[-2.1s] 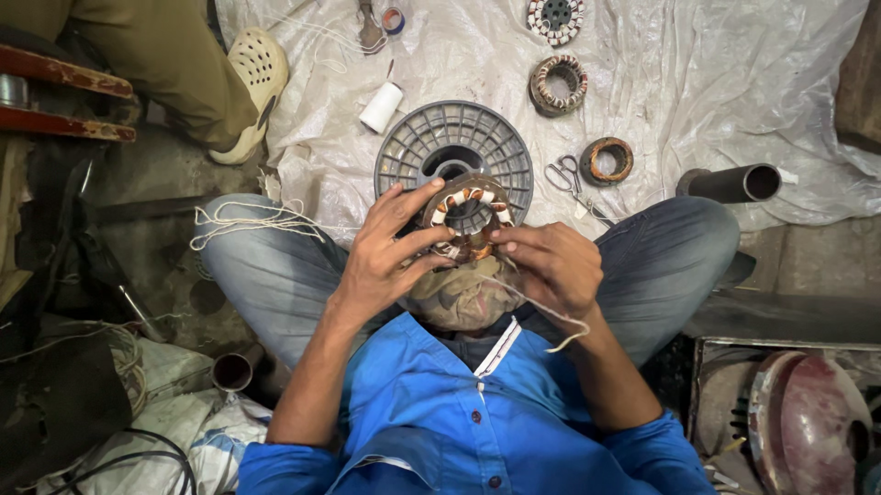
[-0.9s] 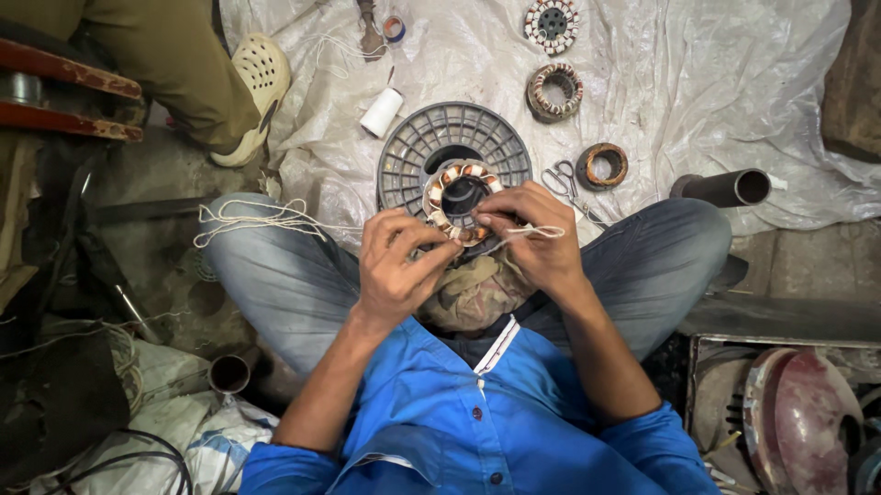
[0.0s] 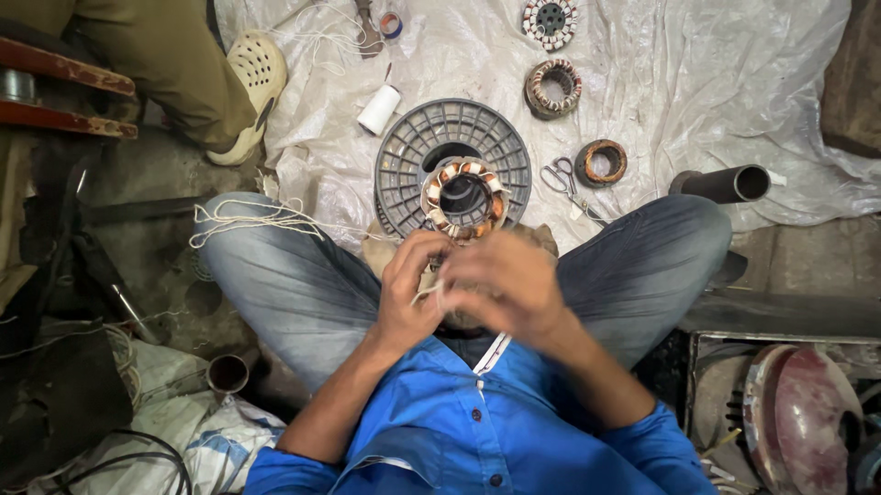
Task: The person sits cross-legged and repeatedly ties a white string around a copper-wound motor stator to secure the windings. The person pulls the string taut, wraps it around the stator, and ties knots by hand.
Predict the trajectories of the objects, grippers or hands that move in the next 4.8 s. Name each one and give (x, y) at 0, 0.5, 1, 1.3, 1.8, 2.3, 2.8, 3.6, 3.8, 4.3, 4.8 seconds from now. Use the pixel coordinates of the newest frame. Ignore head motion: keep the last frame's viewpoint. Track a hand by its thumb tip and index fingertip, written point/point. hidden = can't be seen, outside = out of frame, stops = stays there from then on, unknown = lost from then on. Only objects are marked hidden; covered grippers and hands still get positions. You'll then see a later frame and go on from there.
long white string: (303, 221) (388, 285) (451, 241) (453, 246) (471, 241) (470, 239) (462, 244) (478, 238) (513, 233) (517, 231) (451, 247)
left hand: (470, 291)/(450, 251) (487, 354)/(495, 340) (428, 272)/(444, 272) (449, 274)/(459, 274) (440, 271)/(440, 264) (444, 273)/(448, 266) (453, 275)/(454, 266) (442, 271)/(448, 265) (441, 272)/(446, 265) (435, 278)/(441, 269) (440, 271)/(452, 265)
right hand: (442, 300)/(450, 273) (498, 301)/(478, 285) (775, 197)/(813, 186) (492, 262)/(514, 229) (790, 184)/(806, 191) (606, 229)/(606, 224) (496, 259)/(509, 246) (582, 242)/(588, 243) (769, 203)/(791, 197) (655, 208)/(652, 213) (465, 271)/(463, 252)

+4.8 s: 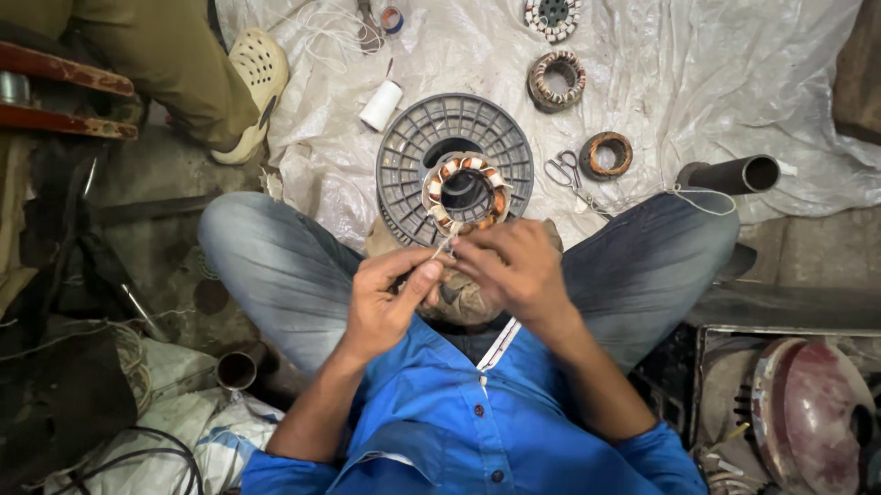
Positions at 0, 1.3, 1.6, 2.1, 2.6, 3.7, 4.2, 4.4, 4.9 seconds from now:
long white string: (449, 242) (474, 192) (475, 207) (517, 224) (465, 250) (480, 275) (456, 284) (432, 233) (444, 270)
left hand: (438, 266)/(451, 261) (457, 246)/(458, 216) (460, 242)/(459, 215) (460, 243)/(459, 218) (454, 243)/(457, 217) (432, 285)/(431, 270) (423, 294)/(427, 275) (338, 267)/(347, 260) (403, 281)/(414, 274)
right hand: (464, 266)/(461, 247) (488, 210)/(500, 195) (489, 248)/(494, 233) (662, 195)/(685, 187) (469, 275)/(474, 267) (552, 275)/(552, 268) (490, 280)/(494, 268) (580, 193)/(585, 187) (473, 277)/(477, 263)

